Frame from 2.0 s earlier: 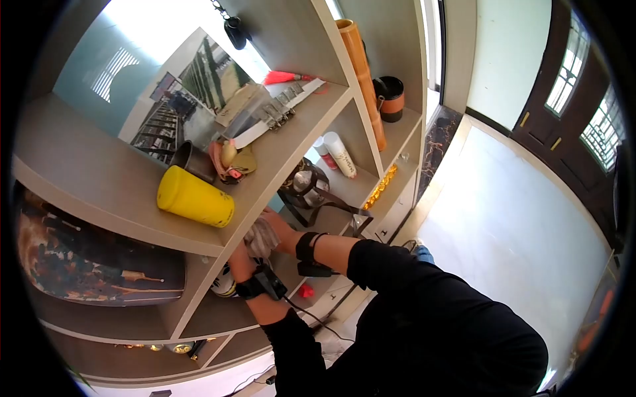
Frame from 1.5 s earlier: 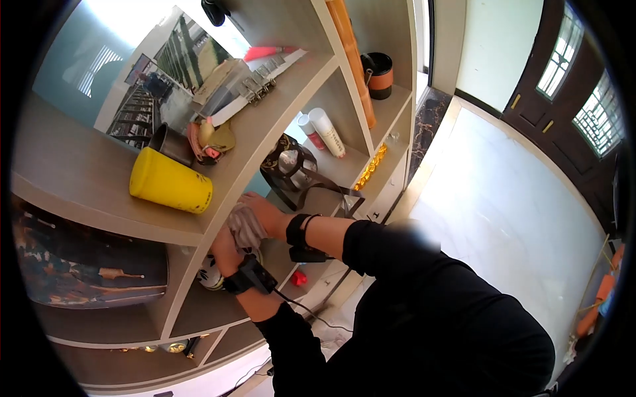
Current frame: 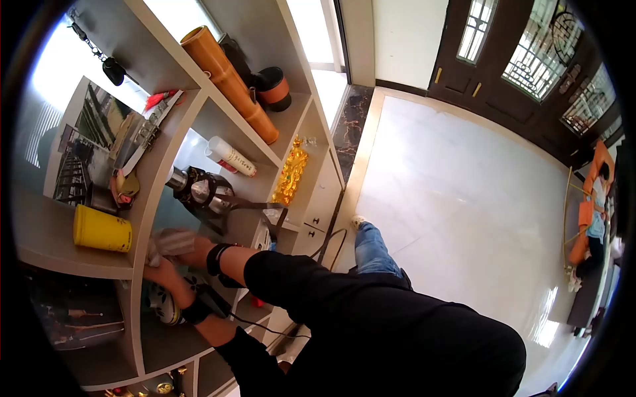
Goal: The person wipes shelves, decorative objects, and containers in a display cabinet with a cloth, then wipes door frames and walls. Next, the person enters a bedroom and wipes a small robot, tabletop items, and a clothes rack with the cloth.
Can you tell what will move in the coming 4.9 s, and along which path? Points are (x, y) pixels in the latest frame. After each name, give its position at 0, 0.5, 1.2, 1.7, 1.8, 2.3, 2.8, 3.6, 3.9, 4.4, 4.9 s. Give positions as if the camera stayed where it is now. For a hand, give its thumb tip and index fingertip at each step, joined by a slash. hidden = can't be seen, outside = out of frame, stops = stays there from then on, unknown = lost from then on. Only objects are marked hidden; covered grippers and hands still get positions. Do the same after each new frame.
beige striped cloth: (171, 244) (204, 320) (337, 361) outside outside outside outside outside outside hidden hidden
left hand: (149, 249)/(140, 248) (200, 327)/(185, 331) (331, 371)/(328, 370) outside outside outside outside outside outside outside unknown
right hand: (174, 258)/(166, 252) (171, 256)/(162, 242) (274, 307)/(261, 301) outside outside outside outside outside unknown

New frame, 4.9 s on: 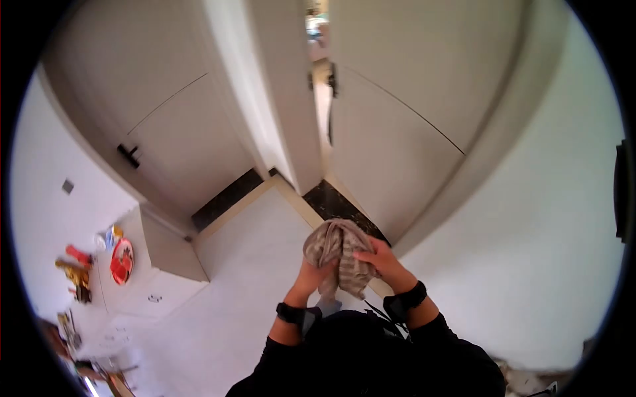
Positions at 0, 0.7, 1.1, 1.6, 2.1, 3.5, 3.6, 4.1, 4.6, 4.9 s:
beige striped cloth: (339, 255) (236, 98) (243, 69) (220, 59) (209, 53) (212, 68) (212, 65) (212, 57) (217, 69) (224, 77)
left hand: (337, 261)/(332, 237) (222, 108)/(216, 91) (223, 70)/(223, 61) (209, 66)/(211, 63) (195, 60)/(195, 58) (211, 77)/(212, 70) (212, 73)/(212, 67) (208, 67)/(209, 58) (214, 80)/(215, 67) (217, 81)/(221, 74)
right hand: (355, 254)/(349, 240) (275, 70)/(284, 62) (277, 44)/(292, 34) (243, 50)/(240, 43) (219, 50)/(222, 43) (215, 73)/(215, 66) (215, 69)/(215, 63) (217, 59)/(217, 51) (218, 76)/(221, 67) (224, 83)/(229, 74)

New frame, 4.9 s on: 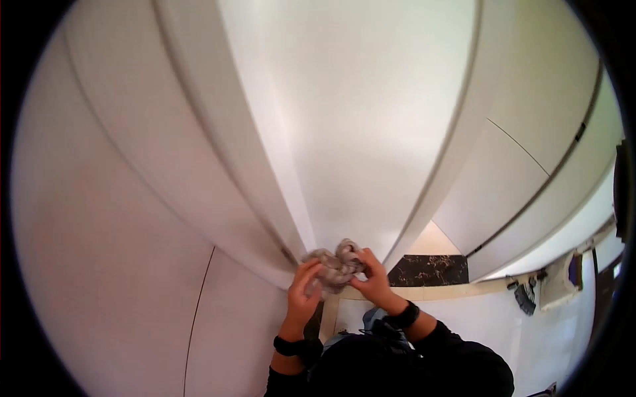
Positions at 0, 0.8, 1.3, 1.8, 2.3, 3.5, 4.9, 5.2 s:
beige striped cloth: (333, 267) (452, 202) (414, 236) (289, 261) (274, 256) (358, 259) (407, 248) (425, 244)
left hand: (317, 282)/(318, 265) (414, 230)/(415, 211) (389, 261)/(391, 255) (257, 286)/(253, 269) (271, 279)/(258, 262) (354, 263)/(364, 251) (396, 241)/(401, 233) (393, 238)/(397, 230)
right hand: (348, 277)/(351, 254) (470, 205)/(481, 189) (433, 222)/(438, 213) (313, 258)/(318, 245) (292, 267)/(285, 255) (373, 285)/(378, 265) (435, 258)/(437, 244) (458, 252)/(462, 248)

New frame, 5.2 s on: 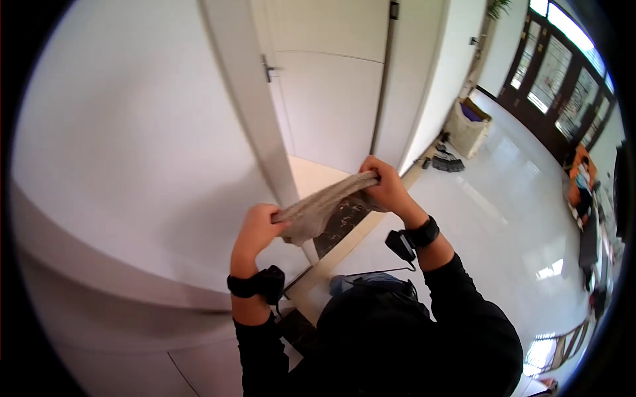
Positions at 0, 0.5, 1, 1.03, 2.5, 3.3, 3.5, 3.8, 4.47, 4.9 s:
beige striped cloth: (323, 208) (289, 180) (276, 134) (275, 135) (289, 166) (295, 167) (316, 137) (347, 96) (244, 83) (181, 103)
left hand: (285, 231)/(283, 219) (244, 172)/(252, 165) (277, 168)/(265, 143) (279, 171)/(268, 148) (209, 335)/(173, 325) unknown
right hand: (364, 185)/(365, 178) (340, 115)/(343, 109) (263, 116)/(278, 101) (263, 123)/(279, 107) (298, 132)/(304, 125) (305, 139)/(307, 129) (329, 121)/(325, 113) (350, 90)/(342, 89) (255, 77)/(255, 81) (180, 95)/(179, 101)

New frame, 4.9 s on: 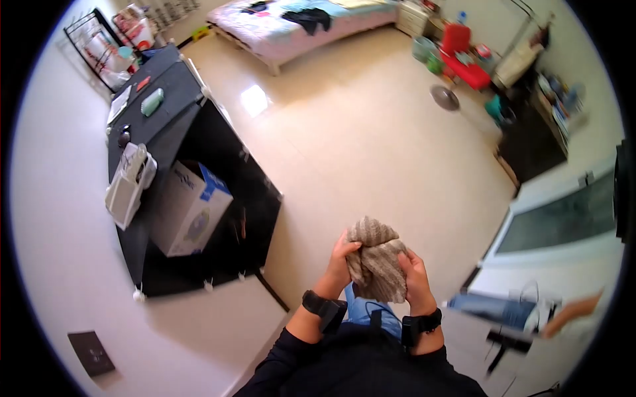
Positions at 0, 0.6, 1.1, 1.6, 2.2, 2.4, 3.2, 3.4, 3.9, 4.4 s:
beige striped cloth: (376, 260) (270, 57) (239, 16) (207, 15) (179, 9) (178, 9) (166, 2) (166, 2) (159, 9) (148, 11)
left hand: (357, 244)/(366, 228) (254, 68)/(261, 68) (221, 22)/(223, 24) (202, 25)/(201, 27) (172, 16)/(172, 18) (171, 16)/(169, 17) (160, 8)/(159, 10) (161, 9)/(160, 9) (157, 12)/(157, 13) (148, 12)/(147, 12)
right hand: (399, 255)/(390, 246) (281, 40)/(277, 43) (251, 6)/(246, 10) (210, 6)/(205, 8) (183, 2)/(183, 3) (184, 3)/(181, 3) outside outside (162, 6)/(162, 6) (148, 11)/(148, 12)

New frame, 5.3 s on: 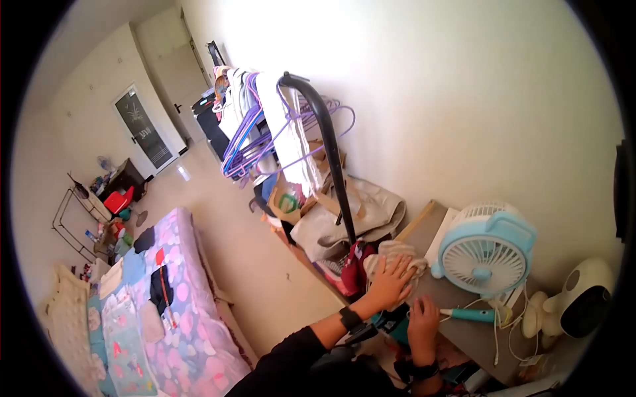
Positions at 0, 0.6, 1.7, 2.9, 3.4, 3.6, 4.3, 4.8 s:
beige striped cloth: (394, 262) (384, 262) (384, 274) (449, 318) (469, 342) (469, 355) (486, 371) (502, 380)
left hand: (410, 286)/(413, 268) (398, 277)/(403, 261) (375, 265)/(379, 253) (438, 320)/(451, 303) (456, 331)/(468, 320) (450, 332)/(461, 328) (459, 361)/(475, 354) (478, 377)/(493, 373)
right hand: (411, 311)/(416, 302) (418, 302)/(420, 301) (435, 306)/(438, 293) (442, 333)/(456, 323) (482, 355)/(493, 350) (461, 341)/(469, 334) (478, 361)/(487, 351) (499, 374)/(511, 368)

